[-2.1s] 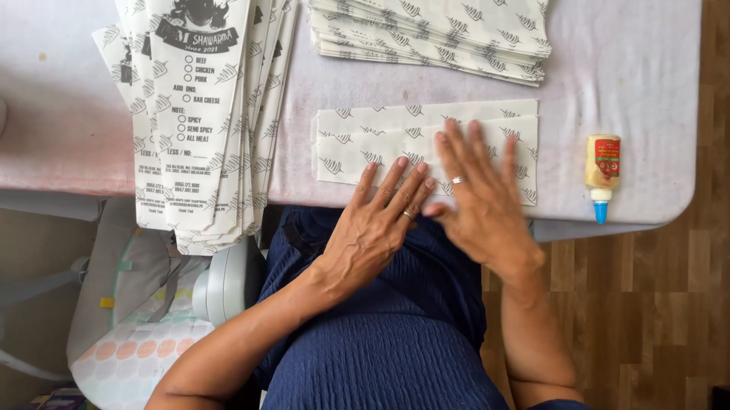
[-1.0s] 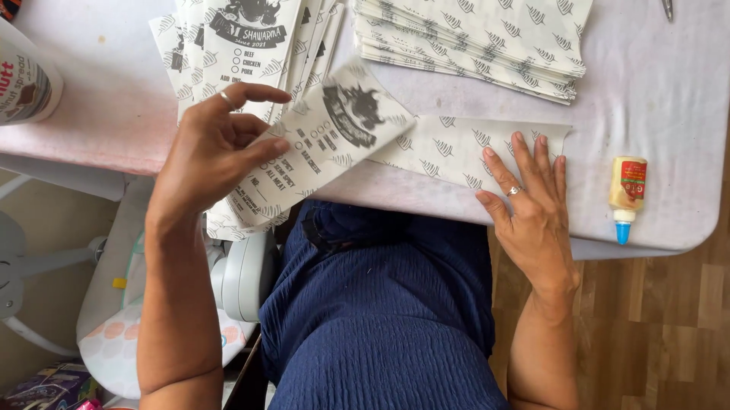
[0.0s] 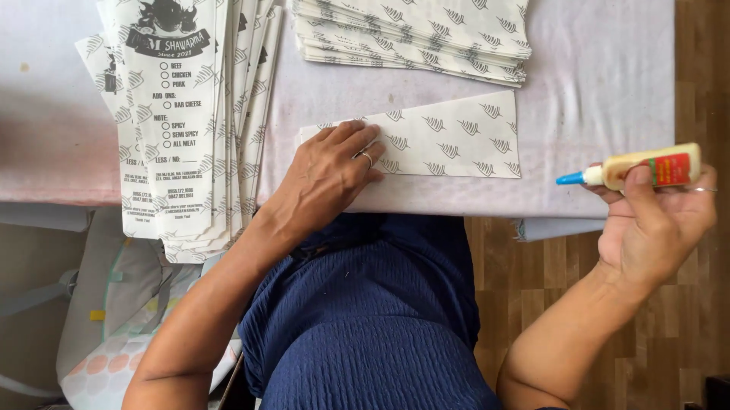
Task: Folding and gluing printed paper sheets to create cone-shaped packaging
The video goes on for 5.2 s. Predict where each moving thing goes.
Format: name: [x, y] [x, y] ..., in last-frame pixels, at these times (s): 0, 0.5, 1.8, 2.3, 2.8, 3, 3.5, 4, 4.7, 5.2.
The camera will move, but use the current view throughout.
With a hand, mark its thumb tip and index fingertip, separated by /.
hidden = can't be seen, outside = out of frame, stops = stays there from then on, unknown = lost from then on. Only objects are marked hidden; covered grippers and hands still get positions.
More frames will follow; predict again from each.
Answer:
glue bottle with blue tip: [641, 170] [547, 179] [555, 176] [564, 178] [380, 167] [337, 163] [569, 163] [571, 168] stops
printed tapered paper sleeve: [416, 140] [415, 141] [420, 141] [422, 141] [423, 128] [425, 126] [414, 142] [413, 140] [413, 141] [423, 139]
left hand: [380, 172]/[381, 146] [382, 178]/[382, 155] [370, 122]/[356, 127] [369, 118]/[356, 122] [366, 110]/[357, 115] [365, 109]/[356, 112] [383, 166]/[389, 143] [394, 209]/[401, 158] [365, 216]/[319, 137] [440, 226]/[429, 138]
right hand: [634, 165]/[666, 179] [541, 182]/[573, 169] [551, 169]/[582, 174] [563, 170]/[588, 177] [384, 166]/[407, 157] [343, 162]/[361, 152] [571, 155]/[602, 129] [466, 213]/[502, 155] [456, 147]/[504, 85] [470, 145]/[522, 85]

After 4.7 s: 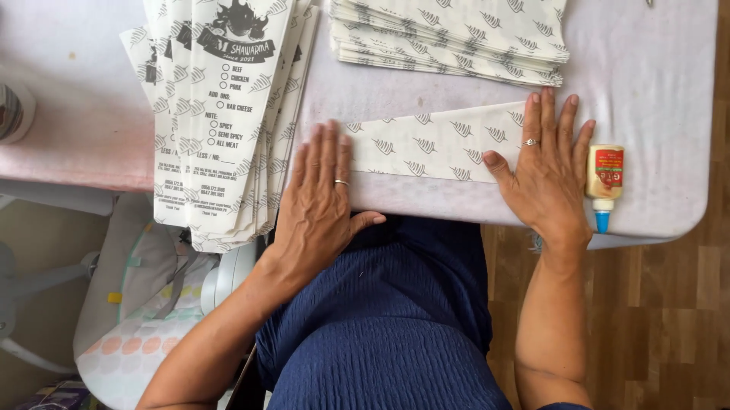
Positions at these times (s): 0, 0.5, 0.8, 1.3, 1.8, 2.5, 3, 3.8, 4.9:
glue bottle with blue tip: [605, 180] [605, 180] [605, 180] [605, 180] [606, 180] [691, 193] [653, 196] [621, 197] [395, 158]
printed tapered paper sleeve: [439, 145] [448, 144] [423, 191] [209, 95] [220, 120] stops
printed tapered paper sleeve: [454, 20] [454, 20] [454, 20] [447, 90] [450, 145] [466, 138] [461, 146] [464, 144] [452, 133]
left hand: [388, 217]/[348, 136] [461, 232]/[457, 143] [406, 220]/[422, 208] [192, 104]/[125, 51] [403, 171]/[410, 140] [402, 162]/[396, 160] [410, 156]/[396, 150] [406, 133]/[394, 137] [401, 118]/[384, 129]
right hand: [485, 153]/[537, 93] [498, 152]/[555, 94] [534, 69]/[543, 44] [503, 112]/[480, 102] [604, 179]/[652, 165] [700, 191]/[715, 185] [659, 203]/[670, 190] [618, 188]/[640, 199] [385, 162]/[400, 153]

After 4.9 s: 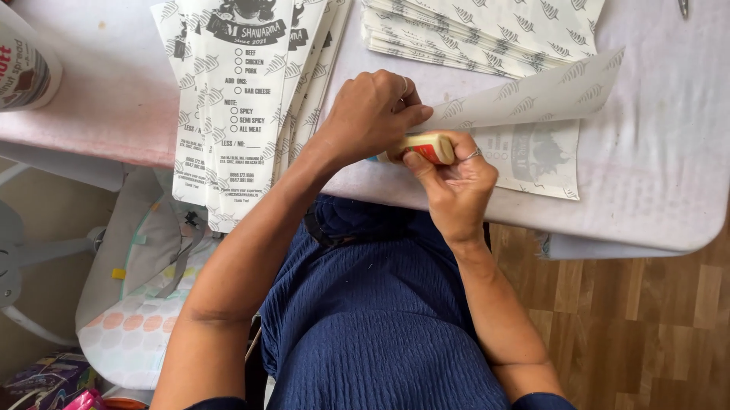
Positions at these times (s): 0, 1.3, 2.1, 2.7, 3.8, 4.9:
glue bottle with blue tip: [420, 149] [630, 184] stops
printed tapered paper sleeve: [479, 128] [475, 146] [473, 144] [464, 145] [459, 151] [477, 166]
left hand: [426, 109]/[408, 120] [395, 162]/[408, 154] [410, 163]/[409, 155] [415, 183]/[421, 159] [404, 151]/[413, 110] [448, 215]/[461, 162]
right hand: [409, 152]/[424, 145] [538, 183]/[536, 186] [538, 182]/[533, 184] [497, 177]/[535, 111] [414, 186]/[446, 105] [572, 183]/[613, 148]

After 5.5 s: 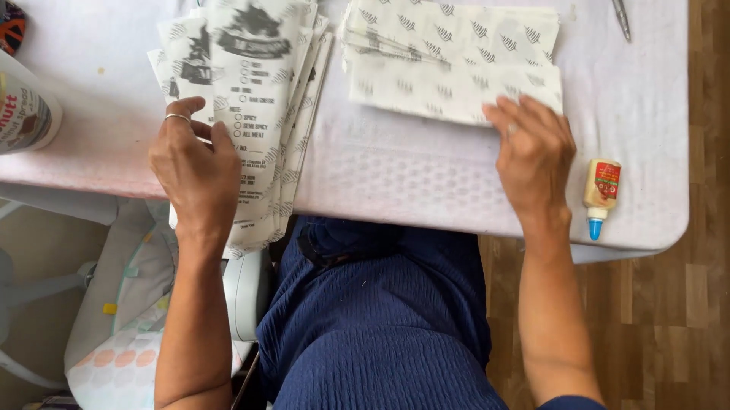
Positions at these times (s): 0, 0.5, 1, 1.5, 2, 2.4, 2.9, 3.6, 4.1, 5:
glue bottle with blue tip: [601, 191] [604, 190] [679, 204] [536, 189] [619, 206] [555, 197] [415, 172] [597, 177] stops
printed tapered paper sleeve: [456, 91] [464, 164] [471, 153] [478, 154] [479, 152] [470, 153] [448, 146] [460, 158] [468, 158] [458, 160]
left hand: [215, 128]/[201, 104] [401, 172]/[412, 148] [402, 165]/[391, 171] [412, 145]/[401, 145] [411, 141]/[396, 142] [410, 136]/[394, 142] [406, 131]/[391, 137] [407, 182]/[408, 171] [407, 181]/[412, 175] [377, 176]/[388, 170]
right hand: [496, 118]/[487, 113] [584, 193]/[620, 184] [678, 199]/[714, 196] [527, 187]/[553, 182] [615, 196]/[636, 215] [550, 193]/[573, 200] [409, 174]/[429, 170] [605, 172]/[616, 153] [523, 198]/[520, 200] [525, 196]/[520, 200]

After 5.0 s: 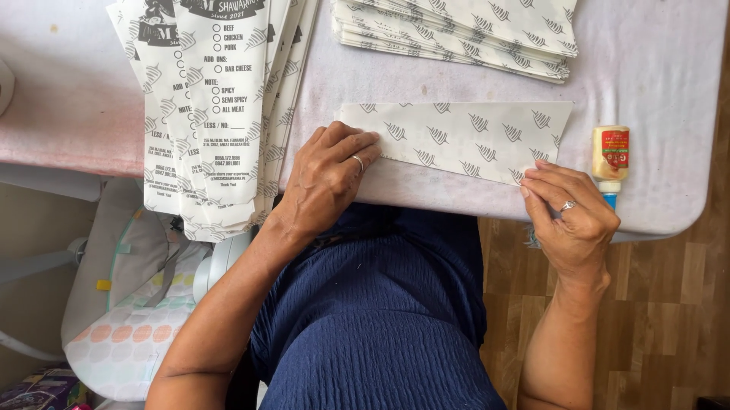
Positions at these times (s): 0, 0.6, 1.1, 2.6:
printed tapered paper sleeve: [456, 139] [458, 135] [455, 135] [435, 165]
left hand: [368, 153]/[380, 146] [398, 159]/[400, 153] [410, 140]/[420, 121] [387, 192]/[392, 157]
right hand: [532, 177]/[525, 181] [479, 160]/[498, 169] [480, 173]/[528, 97] [523, 209]/[579, 149]

